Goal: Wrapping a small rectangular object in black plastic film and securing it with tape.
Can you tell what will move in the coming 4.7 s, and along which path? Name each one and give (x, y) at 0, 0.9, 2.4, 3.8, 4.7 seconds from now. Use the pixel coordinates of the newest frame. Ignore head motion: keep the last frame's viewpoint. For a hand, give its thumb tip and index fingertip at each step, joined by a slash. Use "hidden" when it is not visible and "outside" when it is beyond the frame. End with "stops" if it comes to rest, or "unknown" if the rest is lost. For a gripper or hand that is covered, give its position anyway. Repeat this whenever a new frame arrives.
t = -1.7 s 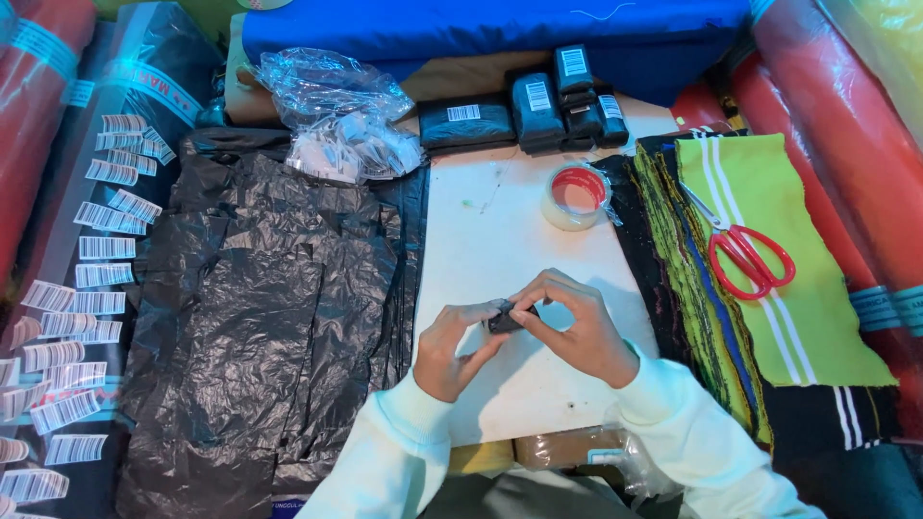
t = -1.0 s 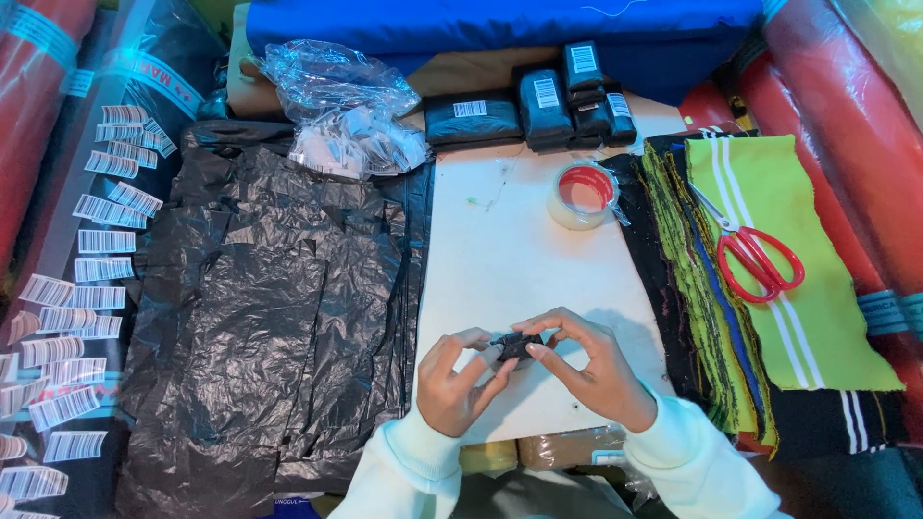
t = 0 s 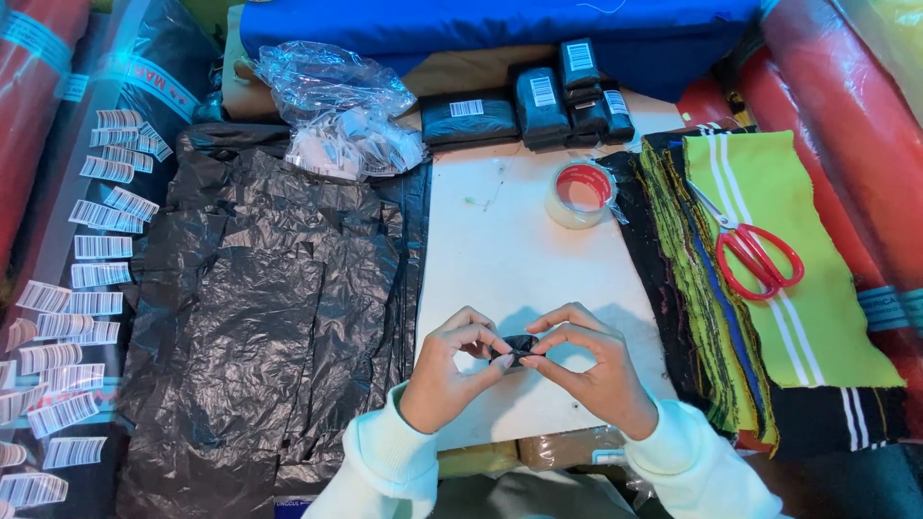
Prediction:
left hand: (512, 357)/(512, 353) (518, 361)/(500, 360) (512, 384)/(518, 356) (523, 371)/(519, 362) (493, 334)/(487, 338)
right hand: (527, 361)/(531, 355) (531, 364)/(524, 342) (545, 382)/(528, 354) (538, 378)/(544, 326) (534, 371)/(557, 344)

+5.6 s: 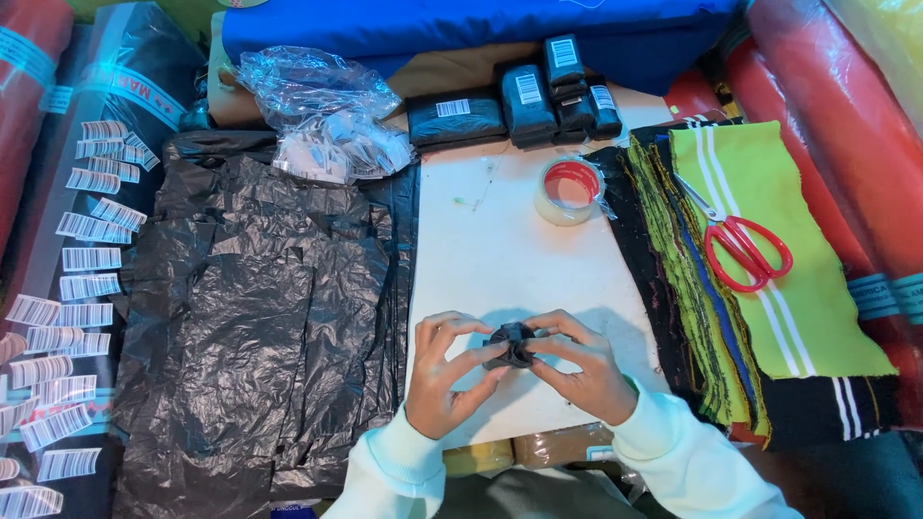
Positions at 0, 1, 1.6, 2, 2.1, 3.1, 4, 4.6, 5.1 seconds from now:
left hand: (503, 366)/(505, 348) (502, 364)/(503, 351) (491, 376)/(491, 357) (498, 370)/(494, 365) (499, 370)/(498, 366) (516, 400)/(480, 352) (502, 371)/(497, 351) (498, 368)/(496, 358) (497, 373)/(494, 367)
right hand: (527, 357)/(520, 347) (522, 367)/(517, 354) (518, 369)/(510, 346) (520, 370)/(511, 346) (521, 370)/(512, 346) (518, 372)/(510, 321) (520, 364)/(505, 357) (519, 371)/(515, 334) (509, 354)/(494, 349)

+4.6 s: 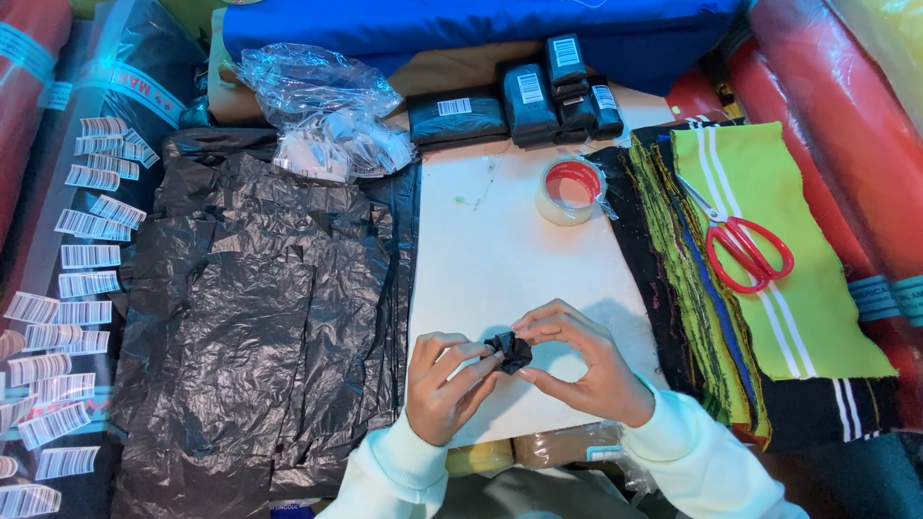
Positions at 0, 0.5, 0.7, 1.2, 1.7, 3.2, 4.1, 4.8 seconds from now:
left hand: (500, 368)/(498, 358) (498, 373)/(496, 367) (497, 373)/(493, 368) (493, 374)/(494, 367) (499, 366)/(491, 338) (500, 346)/(491, 312) (503, 346)/(493, 366) (505, 358)/(497, 372)
right hand: (521, 371)/(517, 334) (510, 354)/(496, 348) (507, 355)/(498, 350) (512, 391)/(513, 338) (522, 369)/(515, 337) (517, 366)/(511, 353) (520, 358)/(523, 369) (514, 362)/(531, 374)

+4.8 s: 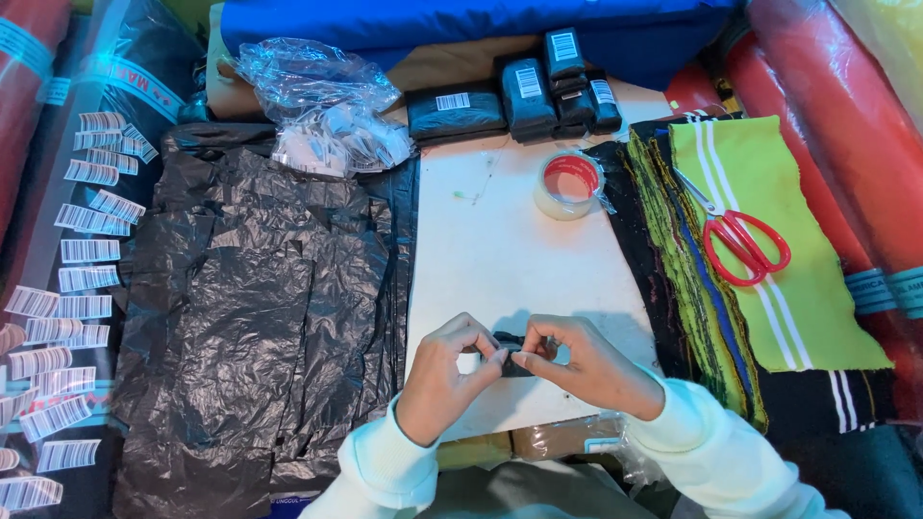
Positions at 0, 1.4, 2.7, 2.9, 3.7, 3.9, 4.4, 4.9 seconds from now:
left hand: (504, 351)/(496, 364) (499, 351)/(490, 337) (508, 396)/(516, 371) (507, 394)/(517, 367) (504, 399)/(516, 361) (505, 399)/(506, 362) (504, 401)/(511, 364) (502, 406)/(509, 364)
right hand: (513, 355)/(530, 367) (514, 382)/(512, 358) (523, 386)/(509, 340) (521, 373)/(514, 344) (522, 373)/(517, 346) (520, 379)/(525, 356) (527, 391)/(525, 358) (686, 260)/(696, 243)

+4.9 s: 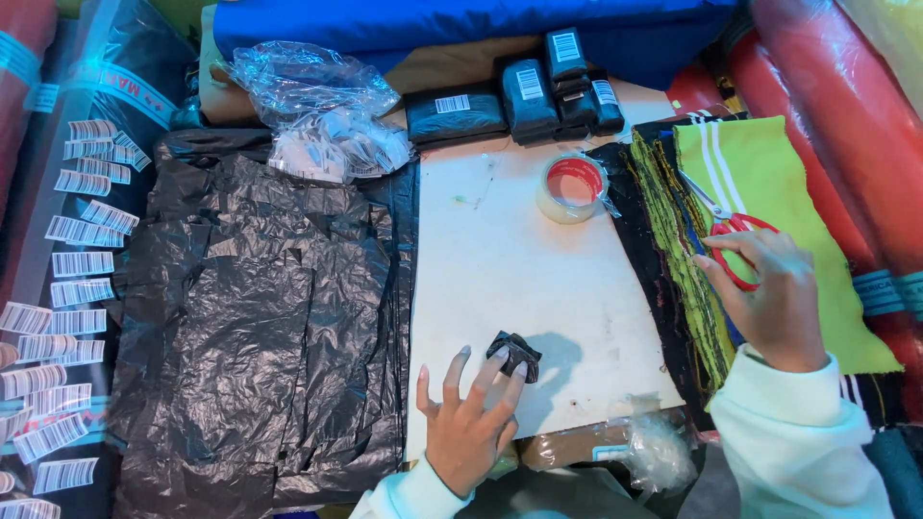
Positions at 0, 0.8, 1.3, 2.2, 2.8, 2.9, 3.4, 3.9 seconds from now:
small strip of clear tape: hidden (588, 203) (525, 328) (517, 351) (517, 351) (518, 350) (509, 349) hidden
right hand: (698, 262)/(708, 245) (573, 202)/(578, 191) (522, 328)/(521, 322) (529, 350)/(525, 347) (535, 354)/(523, 351) (531, 357)/(525, 351) (544, 385)/(514, 350) (527, 387)/(516, 343)

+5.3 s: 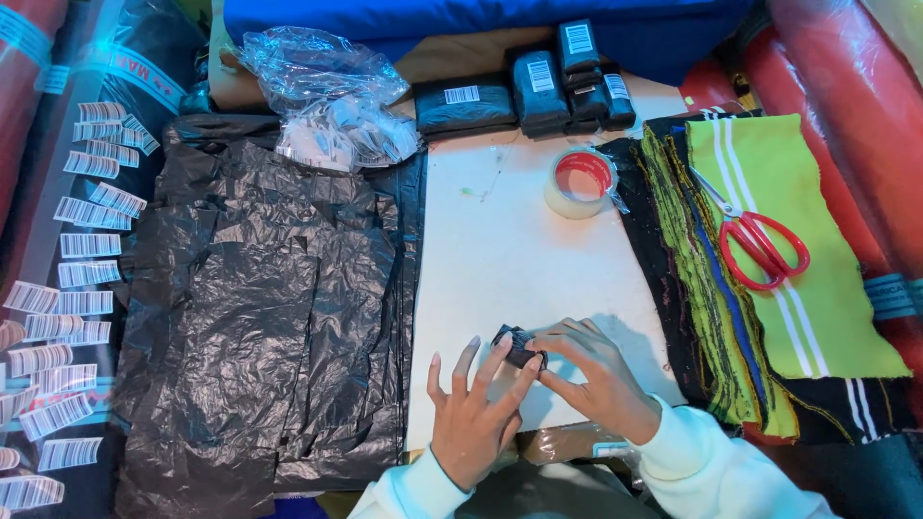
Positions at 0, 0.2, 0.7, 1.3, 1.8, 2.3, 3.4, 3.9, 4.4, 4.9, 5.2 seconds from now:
small package wrapped in black plastic film: (519, 347) (518, 346) (521, 347) (521, 347) (518, 346) (523, 341) (525, 341) (527, 341) (528, 343) (527, 325) (509, 287)
left hand: (516, 408)/(534, 359) (518, 407)/(534, 359) (518, 409)/(534, 358) (517, 409)/(534, 359) (518, 406)/(533, 356) (523, 392)/(523, 348) (518, 345)/(508, 334) (522, 347)/(518, 333) (519, 349)/(518, 336) (487, 333)/(486, 307) (519, 342)/(467, 263)
right hand: (532, 372)/(528, 346) (534, 372)/(519, 339) (540, 372)/(536, 341) (538, 374)/(536, 338) (527, 372)/(521, 335) (517, 358)/(519, 328) (526, 364)/(551, 332) (526, 363)/(545, 335) (524, 365)/(547, 339) (545, 351)/(544, 347) (560, 318)/(545, 302)

